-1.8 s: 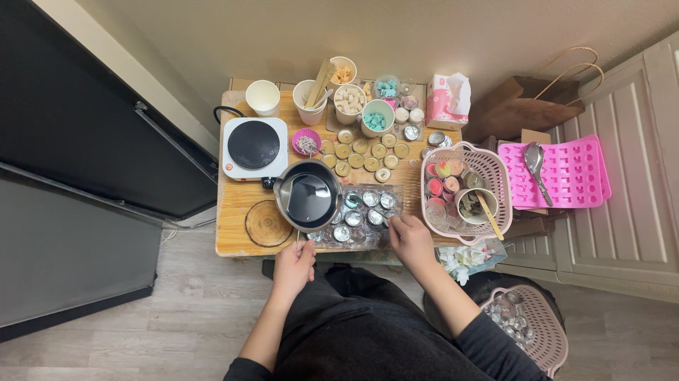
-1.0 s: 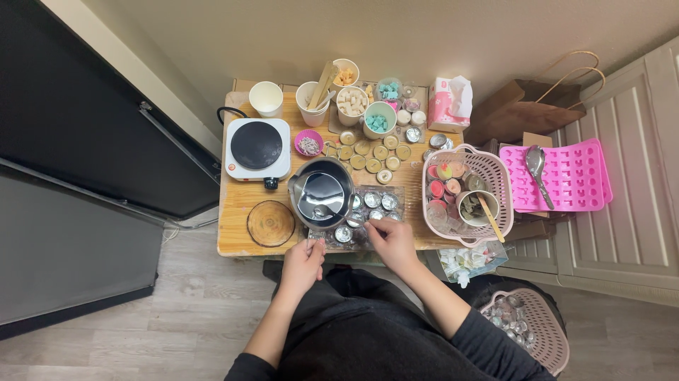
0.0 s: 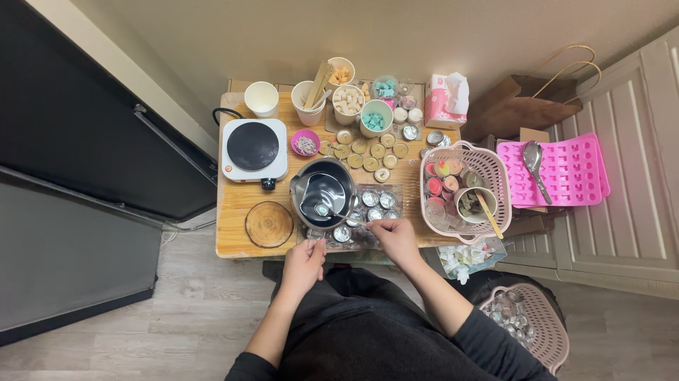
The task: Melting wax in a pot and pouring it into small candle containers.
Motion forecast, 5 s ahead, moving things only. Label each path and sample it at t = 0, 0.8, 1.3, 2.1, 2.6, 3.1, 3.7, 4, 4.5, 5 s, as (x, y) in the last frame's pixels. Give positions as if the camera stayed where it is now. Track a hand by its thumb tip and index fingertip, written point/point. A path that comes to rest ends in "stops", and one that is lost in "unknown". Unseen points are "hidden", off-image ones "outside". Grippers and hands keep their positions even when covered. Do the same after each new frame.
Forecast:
metal wax melting pot: (324, 195) (321, 192) (322, 192) (325, 192) (336, 191) (342, 191) (348, 189) (347, 188) (343, 185) (337, 185)
long thin metal spoon: (348, 218) (393, 211) (394, 211) (391, 209) (383, 206) (373, 210) (384, 210) (398, 215) (410, 218) (406, 217)
left hand: (324, 242)/(324, 256) (321, 238)/(321, 254) (322, 238)/(323, 253) (324, 238)/(324, 252) (331, 238)/(332, 252) (337, 237)/(335, 252) (342, 234)/(340, 248) (342, 232)/(340, 247) (338, 229)/(335, 245) (333, 231)/(331, 246)
right hand: (370, 225)/(367, 226) (411, 225)/(409, 226) (404, 227)/(407, 227) (401, 224)/(403, 222) (402, 223)/(403, 221) (394, 223)/(394, 225) (403, 226)/(397, 230) (417, 231)/(411, 235) (424, 235)/(425, 235) (418, 235)/(422, 238)

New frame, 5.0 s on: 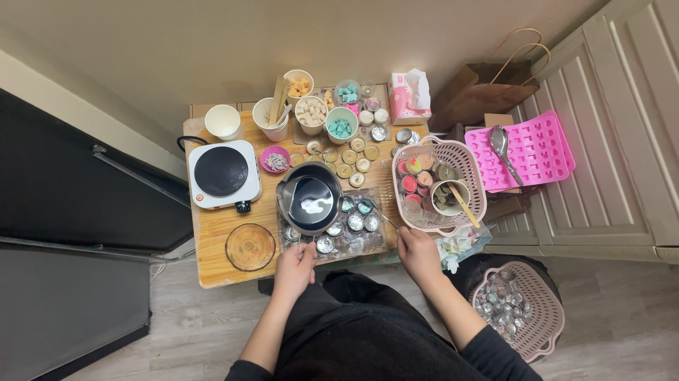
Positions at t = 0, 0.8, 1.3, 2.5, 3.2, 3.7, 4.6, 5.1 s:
metal wax melting pot: (311, 198) (284, 214) (260, 224) (247, 235) (247, 234) (260, 229) (265, 227) (259, 229)
long thin metal spoon: (384, 218) (331, 216) (300, 223) (314, 230) (311, 224) (297, 224) (307, 226) (334, 228)
left hand: (314, 244)/(315, 260) (294, 260)/(297, 276) (276, 269)/(282, 283) (267, 278)/(273, 291) (269, 276)/(275, 291) (277, 275)/(283, 288) stops
right hand: (398, 234)/(402, 237) (353, 227)/(353, 223) (321, 225)/(323, 225) (335, 233)/(336, 231) (334, 232)/(334, 228) (318, 230)/(318, 226) (333, 227)/(330, 228) (357, 233)/(356, 234)

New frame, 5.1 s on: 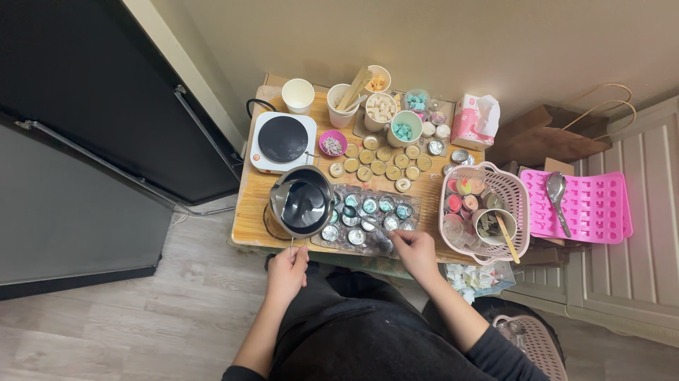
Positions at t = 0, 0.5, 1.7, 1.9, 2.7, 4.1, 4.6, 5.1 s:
metal wax melting pot: (302, 201) (304, 201) (334, 199) (335, 200) (342, 200) (329, 198) stops
long thin metal spoon: (371, 223) (373, 227) (366, 213) (367, 216) (372, 219) (388, 232) (391, 231) (396, 217)
left hand: (306, 248)/(306, 263) (307, 247)/(308, 263) (331, 246)/(328, 262) (332, 246)/(330, 260) (335, 247)/(333, 261) (326, 245)/(323, 261) (327, 244)/(326, 259) (330, 244)/(329, 258)
right hand: (392, 235)/(390, 236) (390, 243)/(391, 239) (388, 227)/(389, 226) (391, 228)/(389, 228) (394, 230)/(391, 230) (403, 247)/(406, 244) (405, 248)/(406, 243) (415, 236)/(415, 234)

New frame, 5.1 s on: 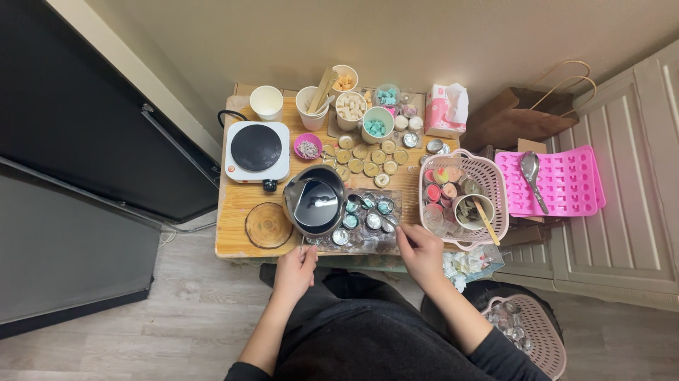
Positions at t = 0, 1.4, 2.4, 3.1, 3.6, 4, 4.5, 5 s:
metal wax melting pot: (315, 201) (339, 201) (331, 199) (337, 201) (346, 204) stops
long thin metal spoon: (378, 213) (381, 224) (391, 230) (394, 216) (378, 218) (379, 223) (378, 226) (388, 229)
left hand: (315, 247)/(316, 261) (334, 247)/(331, 262) (326, 246)/(325, 260) (333, 248)/(330, 262) (340, 251)/(336, 265) stops
right hand: (398, 230)/(398, 227) (404, 235)/(398, 238) (404, 246)/(407, 245) (411, 233)/(412, 230) (401, 231)/(401, 234) (403, 233)/(399, 235) (401, 236)/(399, 239) (411, 240)/(405, 242)

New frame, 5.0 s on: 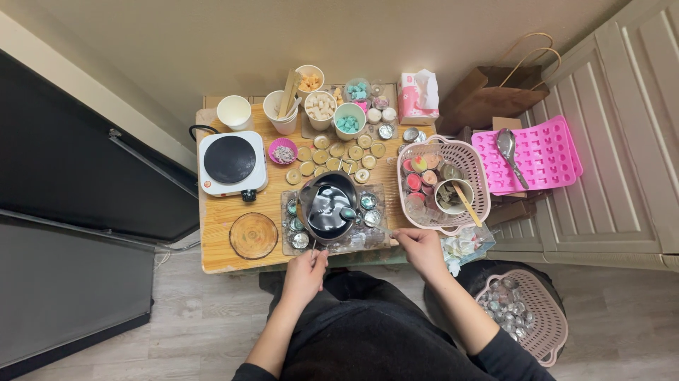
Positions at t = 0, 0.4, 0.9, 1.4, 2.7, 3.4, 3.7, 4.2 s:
metal wax melting pot: (329, 206) (316, 202) (312, 203) (301, 206) (268, 221) (256, 227) stops
long thin metal spoon: (372, 225) (392, 229) (388, 225) (384, 224) (307, 227) (325, 235) (324, 241) (321, 239)
left hand: (327, 252)/(326, 267) (317, 249)/(316, 264) (313, 249)/(313, 265) (305, 253)/(306, 269) (282, 265)/(286, 281) (274, 270)/(279, 286) stops
right hand: (397, 233)/(391, 236) (414, 241)/(410, 243) (406, 243)/(408, 239) (405, 240)/(407, 236) (330, 225)/(330, 232) (348, 235)/(347, 238) (344, 243)/(344, 241) (342, 249)/(339, 241)

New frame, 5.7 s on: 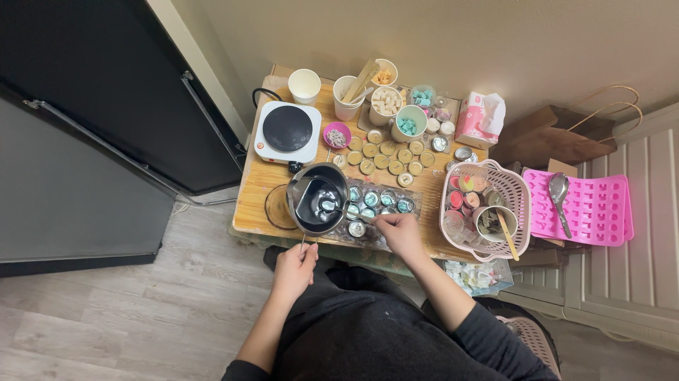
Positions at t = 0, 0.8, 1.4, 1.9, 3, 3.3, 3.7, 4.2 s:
metal wax melting pot: (317, 198) (311, 195) (305, 194) (301, 192) (300, 193) (295, 193) stops
long thin metal spoon: (352, 213) (382, 239) (381, 234) (363, 206) (339, 202) (342, 200) (361, 199) (360, 198)
left hand: (317, 246)/(316, 261) (312, 243)/(311, 258) (307, 241)/(307, 257) (303, 240)/(303, 255) (302, 238)/(303, 253) (298, 239)/(299, 254) stops
right hand: (376, 221)/(374, 222) (405, 248)/(405, 248) (399, 251)/(400, 244) (387, 219)/(388, 216) (362, 208)/(359, 208) (366, 206)/(363, 207) (382, 205)/(379, 207) (375, 208)/(376, 205)

